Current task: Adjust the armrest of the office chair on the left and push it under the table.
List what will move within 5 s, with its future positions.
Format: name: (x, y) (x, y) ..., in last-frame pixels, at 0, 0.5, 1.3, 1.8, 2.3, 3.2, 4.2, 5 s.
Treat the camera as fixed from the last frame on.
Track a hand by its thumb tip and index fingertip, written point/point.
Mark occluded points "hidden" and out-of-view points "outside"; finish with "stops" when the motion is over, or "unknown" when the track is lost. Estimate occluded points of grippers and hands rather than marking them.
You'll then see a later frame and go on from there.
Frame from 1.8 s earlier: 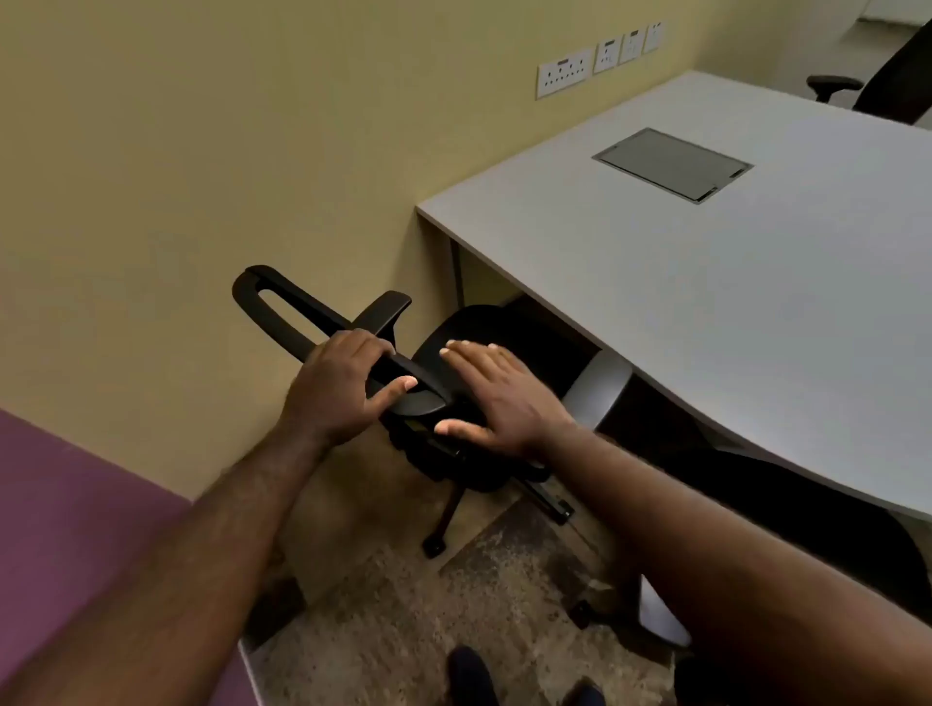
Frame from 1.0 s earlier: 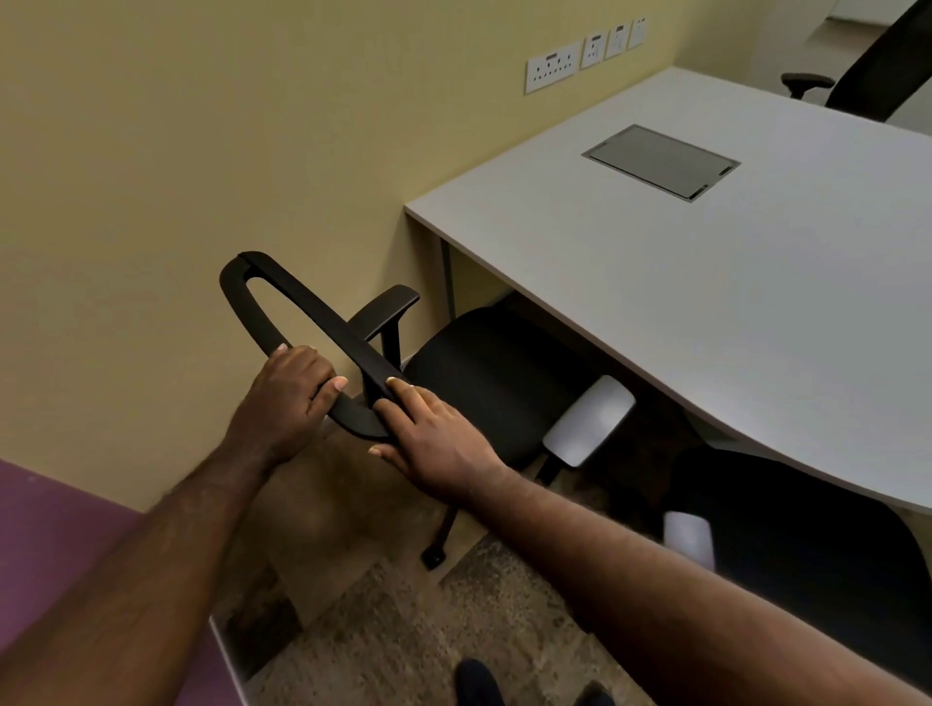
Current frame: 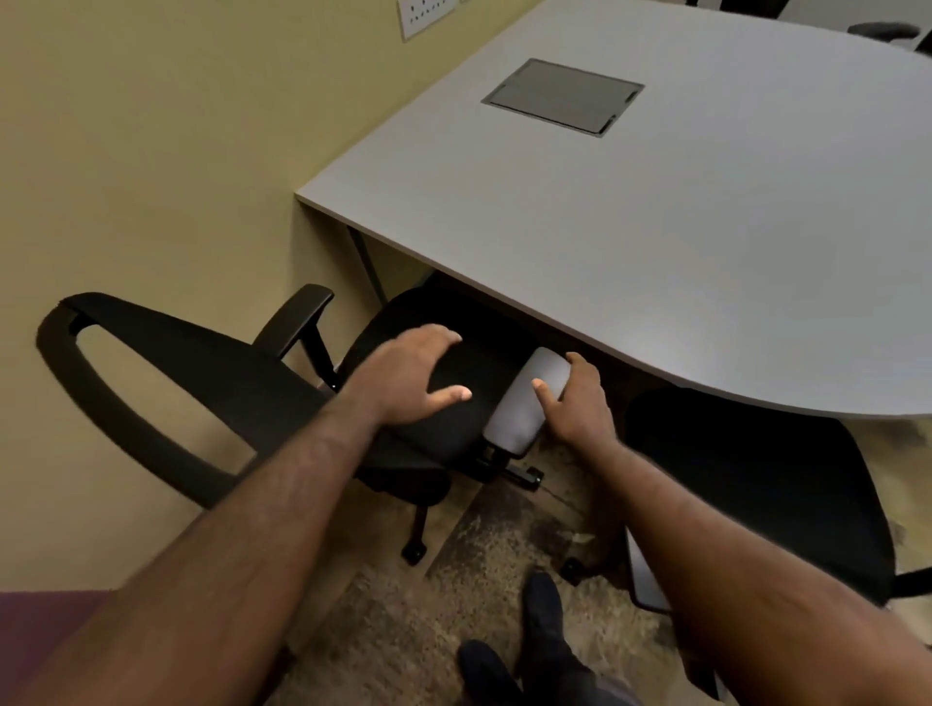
black mesh-back office chair: (335, 408) (381, 407) (377, 422) (374, 427) (378, 420) (384, 429) (354, 426) (354, 426)
left hand: (469, 387)/(460, 330) (500, 494)/(478, 468) (435, 452)/(413, 462) (436, 455)/(412, 465) (509, 486)/(460, 462) (515, 481)/(501, 426) (489, 375)/(478, 321) (303, 310)/(290, 241)
right hand: (535, 379)/(571, 350) (543, 398)/(580, 380) (525, 392)/(542, 400) (513, 417)/(532, 423) (504, 424)/(510, 429) (510, 425)/(506, 433) (517, 352)/(549, 310) (304, 316)/(344, 245)

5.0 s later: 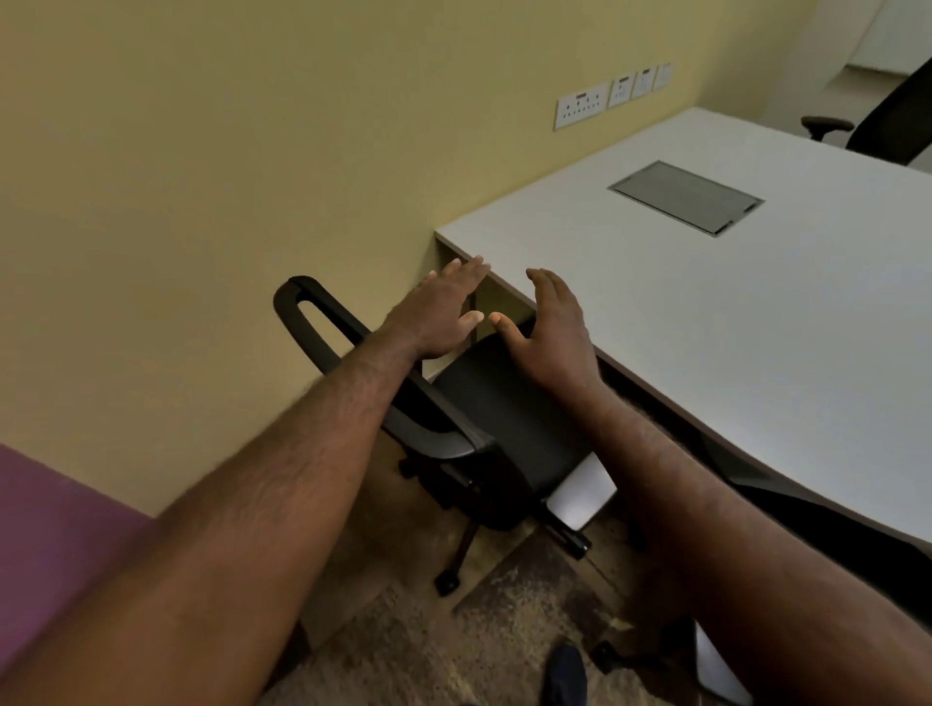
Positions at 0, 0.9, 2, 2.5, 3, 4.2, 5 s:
black mesh-back office chair: (451, 429) (438, 416) (461, 400) (486, 370) (494, 343) (500, 306) (508, 299)
left hand: (479, 311)/(484, 258) (346, 332)/(344, 325) (360, 325)/(354, 348) (416, 280)/(411, 303) (445, 246)/(441, 266) (463, 194)/(458, 212) (485, 207)/(474, 210)
right hand: (495, 312)/(532, 268) (342, 407)/(374, 356) (423, 410)/(434, 407) (475, 347)/(486, 352) (498, 307)/(506, 311) (501, 251)/(510, 255) (504, 248)/(528, 225)

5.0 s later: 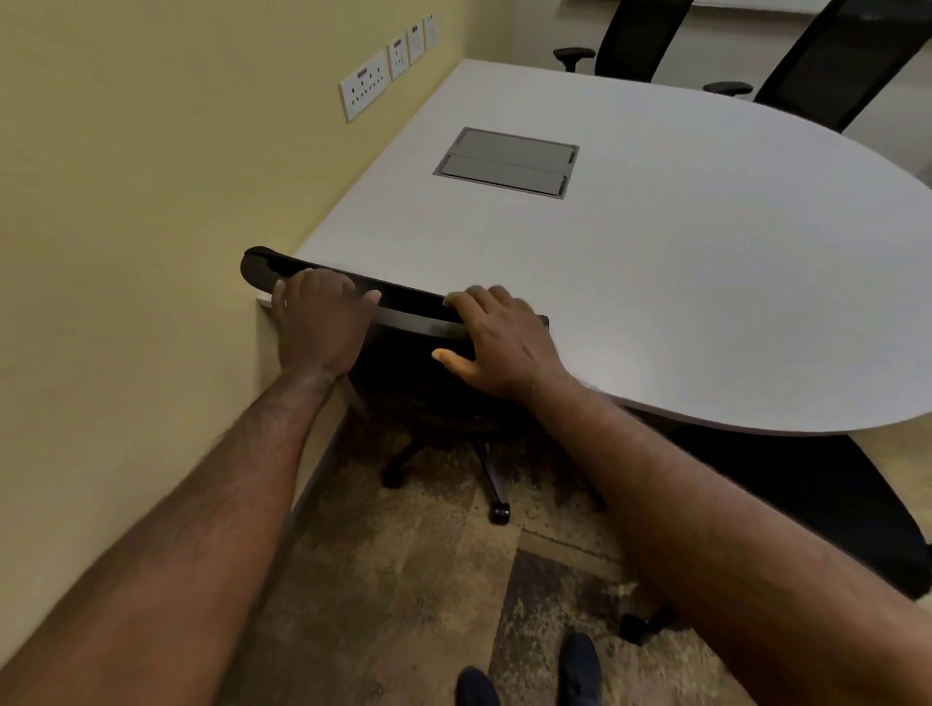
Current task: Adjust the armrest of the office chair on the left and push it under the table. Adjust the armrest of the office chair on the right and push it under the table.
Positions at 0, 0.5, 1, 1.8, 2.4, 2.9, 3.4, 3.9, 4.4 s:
black mesh-back office chair: (415, 364) (472, 438) stops
black mesh-back office chair: (808, 509) (808, 509) (808, 509) (808, 509) (808, 509) (808, 509) (808, 509) (808, 509) outside
left hand: (370, 293)/(349, 297) (534, 340)/(496, 286) (859, 542)/(786, 433) outside outside outside outside outside outside
right hand: (437, 353)/(450, 305) (620, 382)/(659, 296) outside outside outside outside outside outside outside

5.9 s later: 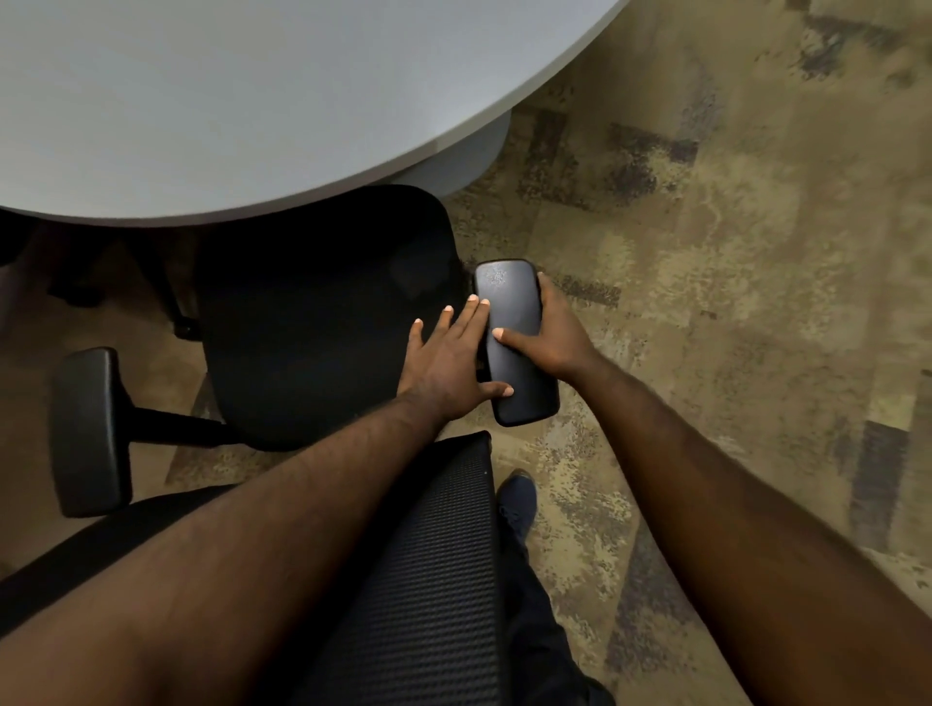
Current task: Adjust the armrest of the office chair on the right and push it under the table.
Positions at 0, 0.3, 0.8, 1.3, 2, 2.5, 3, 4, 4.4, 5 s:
black mesh-back office chair: (349, 459) (327, 472) (327, 472) (327, 472) (297, 487) (307, 466) (300, 436) (261, 302) (248, 262) (226, 238)
left hand: (513, 384)/(482, 295) (476, 356)/(445, 263) (262, 383)/(179, 235) outside outside outside outside outside outside outside
right hand: (493, 332)/(532, 279) (496, 323)/(523, 241) (449, 350)/(468, 184) outside/(0, 549) outside outside outside (28, 397)/(24, 380) outside outside

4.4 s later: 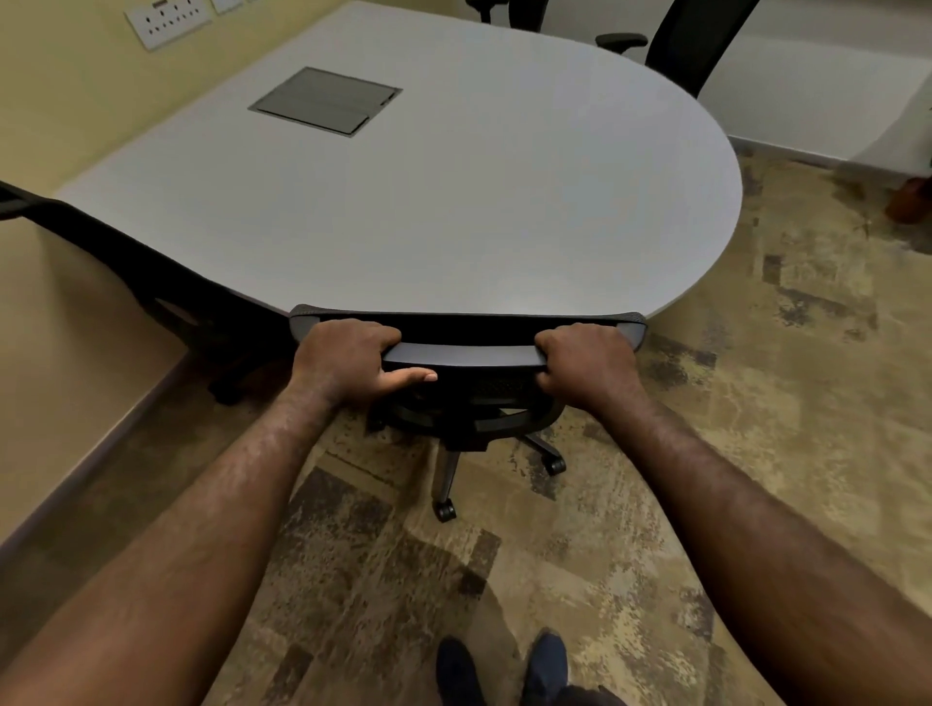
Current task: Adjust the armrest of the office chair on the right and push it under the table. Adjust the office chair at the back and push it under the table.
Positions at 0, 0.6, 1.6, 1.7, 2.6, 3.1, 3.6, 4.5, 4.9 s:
black mesh-back office chair: (466, 386) (452, 368) (443, 380) stops
left hand: (435, 372)/(378, 363) (417, 342)/(362, 335) (584, 324)/(563, 256) (634, 313)/(610, 237) (914, 235)/(878, 166) (928, 157)/(899, 106) outside/(911, 62) (896, 30)/(855, 16) (898, 5)/outside
right hand: (536, 368)/(547, 361) (516, 342)/(526, 334) (680, 360)/(736, 274) (739, 342)/(798, 266) outside outside outside outside outside

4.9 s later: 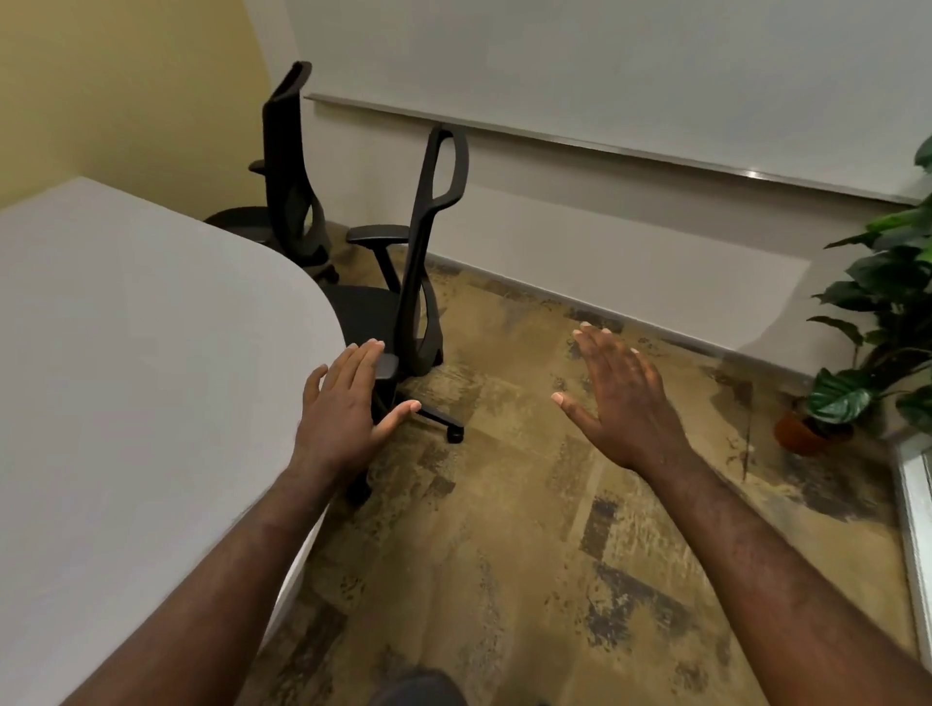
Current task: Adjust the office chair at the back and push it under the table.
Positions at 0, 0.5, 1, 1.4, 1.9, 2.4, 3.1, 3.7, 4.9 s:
black mesh-back office chair: (400, 298) (400, 298) (400, 298) (400, 298) (400, 298) (410, 274) (398, 283) (372, 281) (327, 285)
left hand: (414, 398)/(377, 344) (455, 299)/(420, 261) (489, 218)/(450, 193) (508, 176)/(465, 159) (476, 156)/(442, 156) (476, 166)/(450, 178) (463, 163)/(454, 185) (428, 152)/(419, 175) (359, 137)/(362, 160)
right hand: (559, 393)/(581, 332) (564, 293)/(576, 246) (571, 212)/(571, 181) (563, 161)/(557, 130) (512, 153)/(499, 118) (470, 156)/(448, 138) (434, 150)/(442, 150) (390, 139)/(399, 142) (311, 147)/(317, 144)

